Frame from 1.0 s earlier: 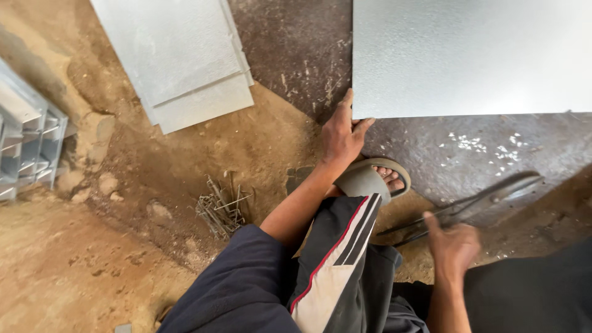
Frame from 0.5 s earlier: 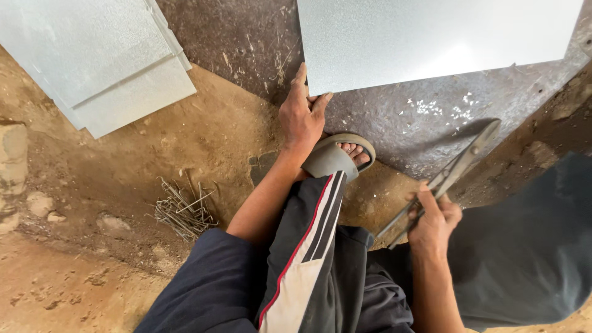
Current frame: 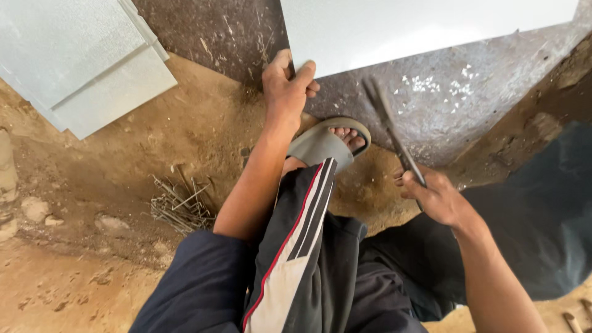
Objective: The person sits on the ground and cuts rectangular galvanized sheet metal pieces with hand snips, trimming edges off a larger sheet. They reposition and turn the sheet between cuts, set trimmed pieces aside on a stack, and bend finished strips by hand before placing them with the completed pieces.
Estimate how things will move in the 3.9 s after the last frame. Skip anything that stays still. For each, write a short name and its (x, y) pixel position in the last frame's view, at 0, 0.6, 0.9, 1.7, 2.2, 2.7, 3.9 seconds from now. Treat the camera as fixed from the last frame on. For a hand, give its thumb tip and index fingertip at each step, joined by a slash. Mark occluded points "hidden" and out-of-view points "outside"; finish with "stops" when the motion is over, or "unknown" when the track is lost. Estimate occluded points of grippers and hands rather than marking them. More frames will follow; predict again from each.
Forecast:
galvanized metal sheet: (416, 28) (406, 25) (407, 20) (392, 26) (390, 32) (389, 38) (376, 22)
long-handled metal snips: (398, 143) (384, 113) (383, 109) (385, 127) (398, 145) (396, 145) (449, 159)
left hand: (311, 62)/(307, 60) (310, 60)/(309, 55) (311, 60)/(309, 55) (337, 69)/(333, 48) (393, 95)/(389, 76) (393, 94)/(385, 74) (374, 78)/(372, 68)
right hand: (408, 173)/(402, 174) (392, 135)/(389, 138) (393, 129)/(405, 144) (389, 161)/(382, 168) (376, 168)/(364, 162) (373, 165)/(364, 179) (420, 173)/(412, 166)

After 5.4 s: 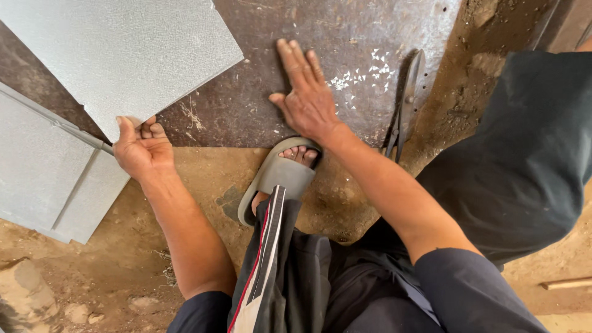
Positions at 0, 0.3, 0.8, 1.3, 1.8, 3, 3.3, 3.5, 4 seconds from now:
galvanized metal sheet: (125, 48) (128, 50) (168, 69) (233, 56) (229, 49) (238, 71) (257, 93) (249, 90) (251, 51)
pile of small metal clippings: (363, 74) (372, 74) (388, 75) stops
left hand: (114, 113)/(127, 117) (115, 114)/(131, 118) (174, 149)/(176, 146) (188, 107)/(187, 103) (180, 111)/(163, 94) (199, 112)/(155, 86) (198, 113)/(176, 116) (203, 115)/(169, 101) (206, 170)/(198, 145)
right hand: (267, 95)/(299, 104) (329, 52)/(369, 5) (291, 55)/(276, 73) (315, 48)/(314, 40) (307, 64)/(316, 16) (312, 79)/(317, 44) (307, 82)/(309, 52) (309, 79)/(305, 55) (583, 234)/(581, 228)

